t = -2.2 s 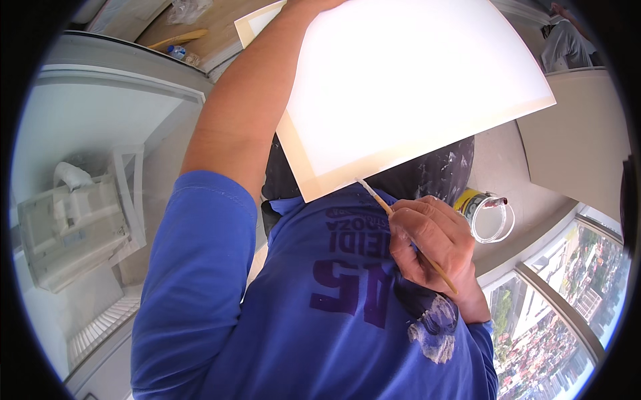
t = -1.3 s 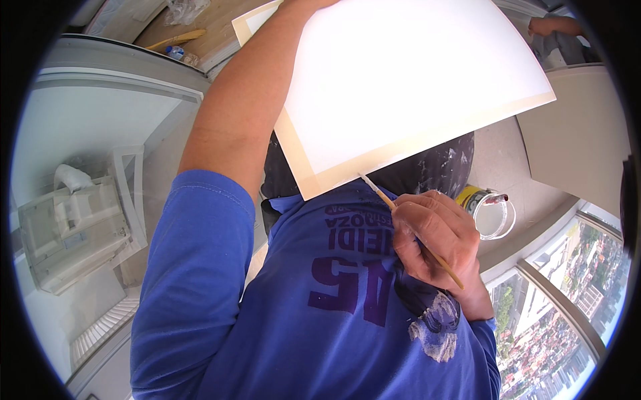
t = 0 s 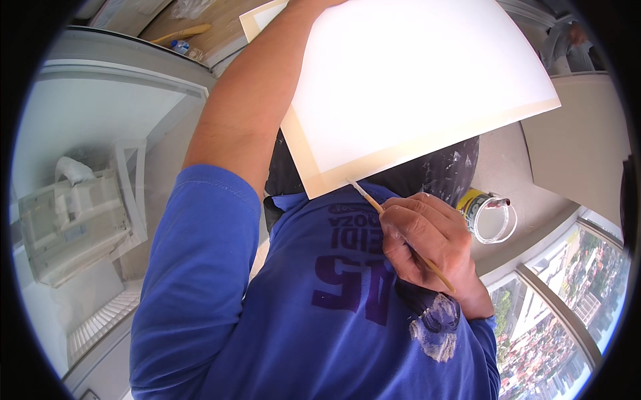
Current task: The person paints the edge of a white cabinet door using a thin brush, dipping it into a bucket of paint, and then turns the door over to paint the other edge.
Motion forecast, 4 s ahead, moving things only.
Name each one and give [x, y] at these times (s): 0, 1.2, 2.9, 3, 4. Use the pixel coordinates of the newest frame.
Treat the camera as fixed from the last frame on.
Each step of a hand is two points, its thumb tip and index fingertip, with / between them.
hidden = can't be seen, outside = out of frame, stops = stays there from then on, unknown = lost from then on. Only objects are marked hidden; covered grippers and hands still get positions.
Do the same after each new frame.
white cabinet door with taped edges: [399, 72] [396, 70] [417, 60] stops
thin wooden paintbrush: [402, 235] [538, 192] [480, 231] [481, 233] [513, 236]
right hand: [391, 226]/[391, 216] [541, 202]/[541, 192] [481, 219]/[481, 216] [478, 230]/[477, 224] [513, 241]/[515, 231]

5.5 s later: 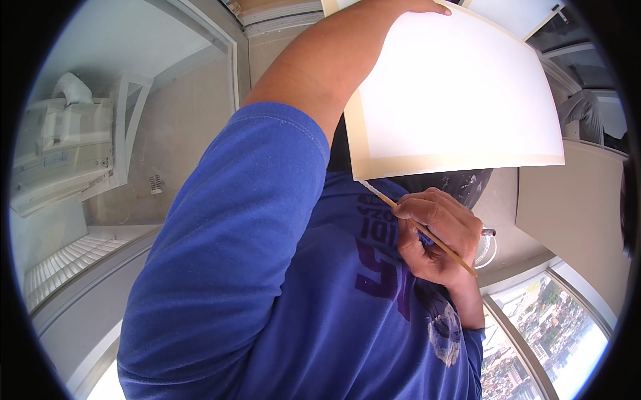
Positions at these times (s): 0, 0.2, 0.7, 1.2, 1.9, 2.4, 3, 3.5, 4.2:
thin wooden paintbrush: [419, 227] [418, 229] [420, 227] [432, 229] [407, 237] [408, 241] [412, 239] [406, 240] [440, 233]
right hand: [410, 221]/[406, 212] [412, 219]/[407, 213] [410, 219]/[407, 211] [421, 221]/[420, 212] [398, 228]/[395, 216] [400, 235]/[399, 225] [402, 236]/[402, 224] [398, 242]/[396, 228] [435, 236]/[431, 229]

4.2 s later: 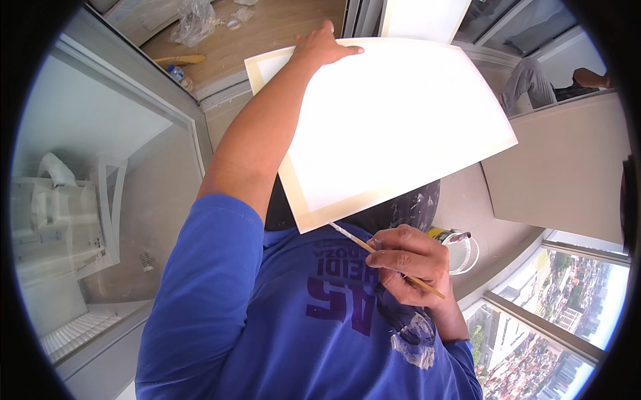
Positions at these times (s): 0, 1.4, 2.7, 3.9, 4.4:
thin wooden paintbrush: [387, 259] [371, 259] [360, 264] [377, 261] [371, 265]
right hand: [384, 262]/[374, 258] [369, 256]/[363, 252] [354, 258]/[348, 251] [371, 254]/[364, 245] [365, 261]/[362, 253]

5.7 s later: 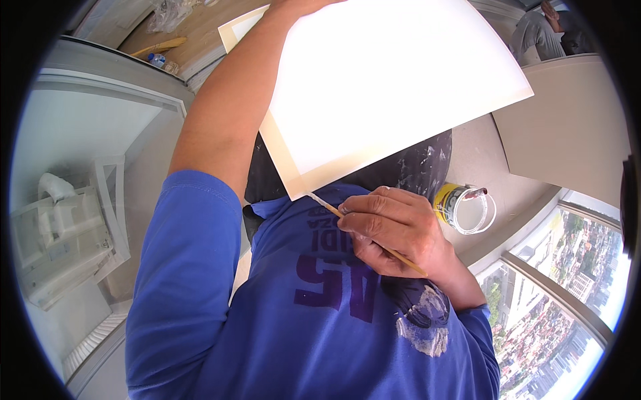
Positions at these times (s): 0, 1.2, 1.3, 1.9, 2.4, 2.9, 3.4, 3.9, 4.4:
white cabinet door with taped edges: [376, 70] [378, 67] [372, 73] [383, 65] [393, 54] [404, 57] [405, 59] [428, 41] outside
thin wooden paintbrush: [366, 233] [413, 218] [436, 209] [514, 169] [490, 129] [485, 134] [466, 132] hidden hidden
left hand: outside outside [338, 3]/outside [339, 2]/outside outside outside outside outside outside
right hand: [362, 227]/[355, 221] [404, 216]/[399, 212] [432, 204]/[421, 204] [525, 151]/[512, 147] [498, 106]/[481, 108] [493, 111]/[487, 115] [477, 123]/[473, 118] [503, 94]/[497, 81] [554, 22]/[537, 5]

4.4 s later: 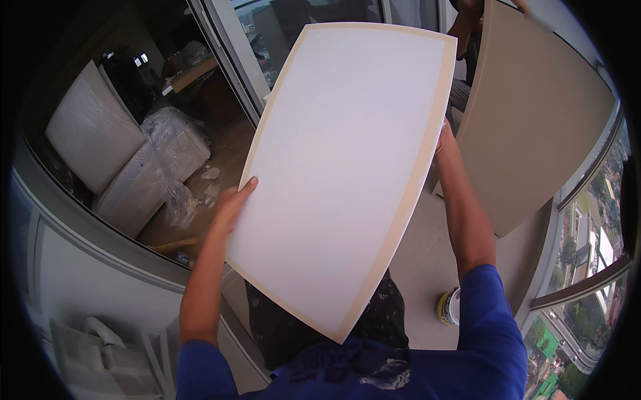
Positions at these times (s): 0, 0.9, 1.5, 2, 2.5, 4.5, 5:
white cabinet door with taped edges: [335, 160] [281, 169] [286, 159] [284, 160] [290, 175] [347, 254] [330, 250]
thin wooden paintbrush: hidden hidden hidden hidden hidden [298, 141] [297, 162]
left hand: [255, 178]/[257, 192] [219, 261]/[225, 260] [249, 274]/[258, 272] [266, 278]/[280, 273] [269, 289]/[278, 281] [228, 301]/[241, 294] [222, 311]/[244, 311]
right hand: [423, 92]/[404, 93] [307, 49]/[298, 62] [405, 103]/[393, 103] [387, 78]/[377, 78] [392, 104]/[368, 99] [295, 163]/[302, 157] [290, 185]/[293, 173]

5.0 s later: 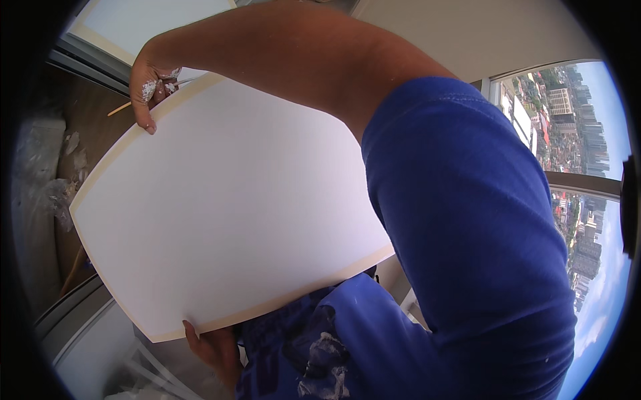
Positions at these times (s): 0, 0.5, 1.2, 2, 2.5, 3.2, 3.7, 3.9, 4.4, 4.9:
white cabinet door with taped edges: [240, 185] [251, 172] [278, 188] [271, 191] [277, 189] [285, 193] [281, 196] [283, 196] [290, 195] [292, 196]
thin wooden paintbrush: [150, 96] [133, 101] [457, 181] [400, 176] [407, 175] [429, 217] [445, 212] [450, 211] [462, 212] [464, 209]
left hand: [182, 321]/[196, 300] [220, 181]/[205, 171] [232, 182]/[214, 160] [234, 177]/[218, 157] [238, 174]/[220, 154] [263, 146]/[239, 124] [259, 152]/[234, 132] [258, 152]/[234, 131] [261, 149]/[236, 129] [263, 149]/[237, 130]
right hand: [154, 133]/[151, 113] [160, 115]/[158, 102] [466, 165]/[447, 175] [396, 173]/[393, 175] [405, 177]/[402, 174] [429, 218]/[428, 215] [448, 211]/[446, 208] [451, 213]/[449, 207] [457, 213]/[453, 209] [459, 212]/[454, 210]

